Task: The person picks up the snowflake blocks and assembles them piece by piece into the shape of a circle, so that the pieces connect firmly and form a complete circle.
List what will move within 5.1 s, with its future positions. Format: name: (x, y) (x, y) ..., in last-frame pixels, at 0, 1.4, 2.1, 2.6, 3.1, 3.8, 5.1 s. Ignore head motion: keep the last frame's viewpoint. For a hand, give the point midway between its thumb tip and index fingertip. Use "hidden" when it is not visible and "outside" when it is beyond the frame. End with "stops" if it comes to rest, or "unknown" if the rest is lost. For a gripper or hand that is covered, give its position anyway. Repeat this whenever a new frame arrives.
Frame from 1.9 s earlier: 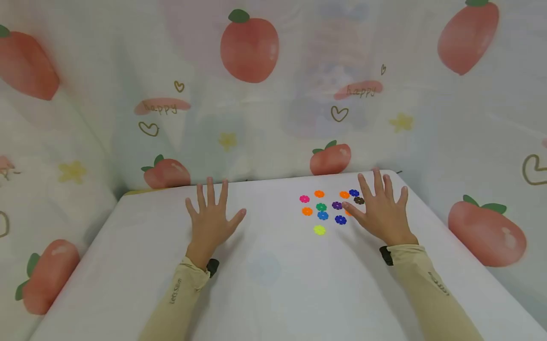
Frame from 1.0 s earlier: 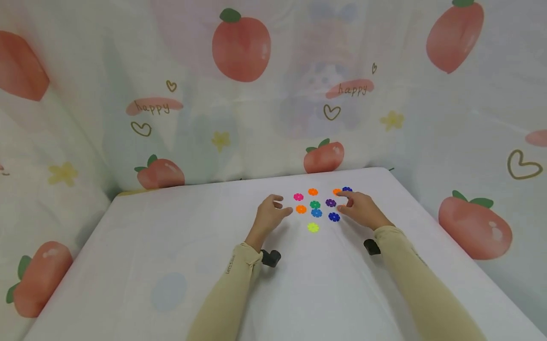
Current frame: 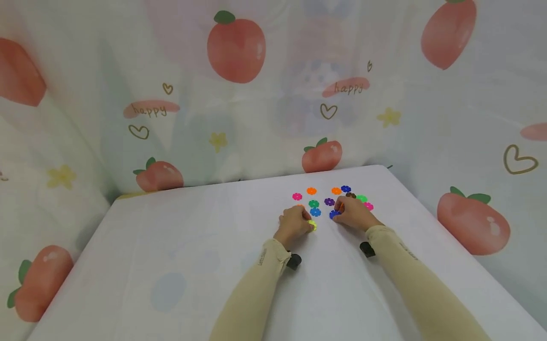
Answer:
yellow snowflake block: (313, 225) (257, 222) (257, 227) (259, 226) (254, 227) (243, 227) (244, 230)
dark blue snowflake block: (333, 215) (283, 218) (265, 225) (264, 226) (261, 225) (250, 224) (252, 226)
left hand: (321, 224) (265, 221) (266, 227) (267, 228) (262, 228) (251, 229) (253, 231)
right hand: (343, 215) (294, 213) (276, 220) (275, 221) (275, 220) (313, 196) (343, 204)

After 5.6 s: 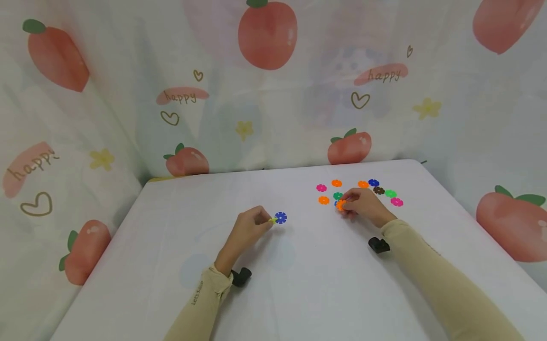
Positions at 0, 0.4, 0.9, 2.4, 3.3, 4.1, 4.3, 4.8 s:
yellow snowflake block: (273, 220) (275, 219) (276, 220) (278, 220) (271, 236) stops
dark blue snowflake block: (280, 218) (283, 217) (284, 218) (284, 213) (276, 229) stops
orange snowflake block: (341, 206) (324, 207) (302, 214) (292, 211) (282, 222) stops
right hand: (350, 203) (335, 206) (314, 212) (304, 213) (319, 204) (348, 202) stops

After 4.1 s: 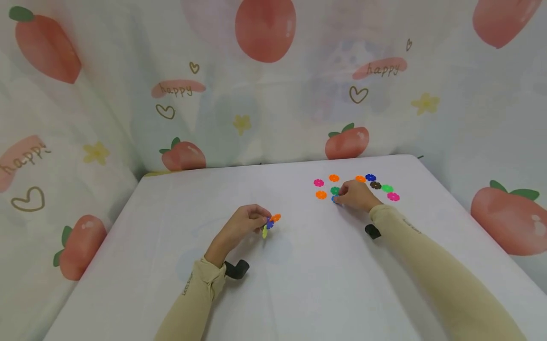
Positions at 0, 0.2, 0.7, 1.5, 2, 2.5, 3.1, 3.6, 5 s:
yellow snowflake block: (265, 232) (266, 233) (268, 234) (265, 230) (269, 230) (274, 232) (272, 233) (268, 233) (271, 246)
dark blue snowflake block: (269, 224) (270, 224) (273, 225) (269, 222) (273, 222) (278, 223) (278, 225) (274, 224) (270, 236)
teal green snowflake block: (335, 190) (335, 190) (335, 190) (329, 190) (308, 201) (296, 210) (292, 215) (287, 216) (281, 220)
right hand: (346, 198) (347, 200) (348, 197) (340, 189) (319, 199) (306, 209) (302, 213) (296, 214) (331, 195)

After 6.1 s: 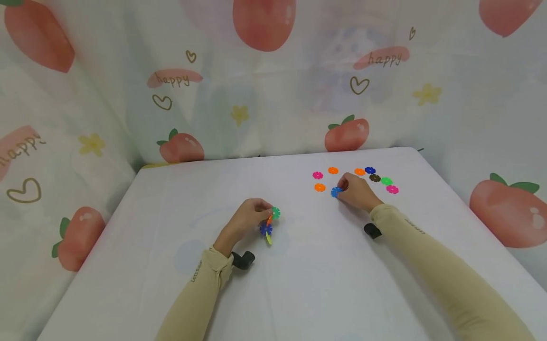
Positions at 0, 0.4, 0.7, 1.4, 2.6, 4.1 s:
dark blue snowflake block: (266, 229) (266, 229) (266, 229) (267, 230) (266, 228) (260, 240)
orange snowflake block: (269, 220) (269, 220) (270, 221) (271, 220) (270, 220) (262, 230)
teal green snowflake block: (275, 213) (274, 213) (276, 214) (277, 214) (276, 214) (267, 224)
light blue snowflake block: (336, 191) (326, 193) (316, 195) (292, 205) (282, 210) (275, 216)
right hand: (346, 192) (336, 191) (327, 195) (302, 207) (293, 209) (336, 183)

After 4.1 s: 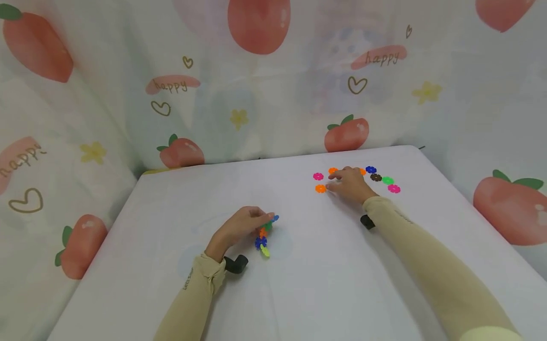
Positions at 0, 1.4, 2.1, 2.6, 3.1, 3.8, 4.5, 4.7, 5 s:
yellow snowflake block: (265, 251) (270, 248) (282, 247) (283, 247) (279, 249) (285, 253) (286, 255) stops
dark blue snowflake block: (261, 242) (266, 240) (275, 240) (276, 240) (274, 240) (278, 247) (277, 250) stops
orange snowflake block: (262, 233) (267, 230) (276, 229) (277, 230) (275, 230) (277, 236) (273, 241) (271, 243) (270, 245)
teal green snowflake block: (268, 226) (273, 225) (279, 224) (280, 224) (279, 226) (279, 228) (271, 233) (268, 236) (267, 238)
light blue snowflake block: (274, 219) (280, 216) (285, 213) (286, 214) hidden hidden (276, 226) (271, 228) (269, 229)
purple snowflake block: hidden (352, 185) (322, 196) (298, 207) (292, 213) (290, 214) (282, 218) (276, 221) (274, 222)
left hand: (281, 219) (290, 216) (296, 216) (298, 216) (297, 216) (295, 218) (290, 216) (285, 219) (282, 220)
right hand: (337, 183) (360, 187) (331, 194) (307, 203) (301, 209) (302, 209) (310, 194) (324, 184) (333, 185)

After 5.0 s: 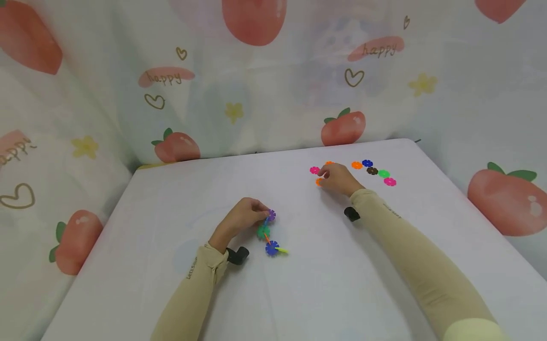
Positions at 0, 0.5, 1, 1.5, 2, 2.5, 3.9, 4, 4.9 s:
orange snowflake block: (320, 181) (321, 182) (314, 188) (296, 200) (283, 209) (280, 212) (271, 213) stops
right hand: (329, 179) (333, 182) (324, 187) (306, 200) (294, 211) (291, 215) (320, 168) (320, 169) (327, 174)

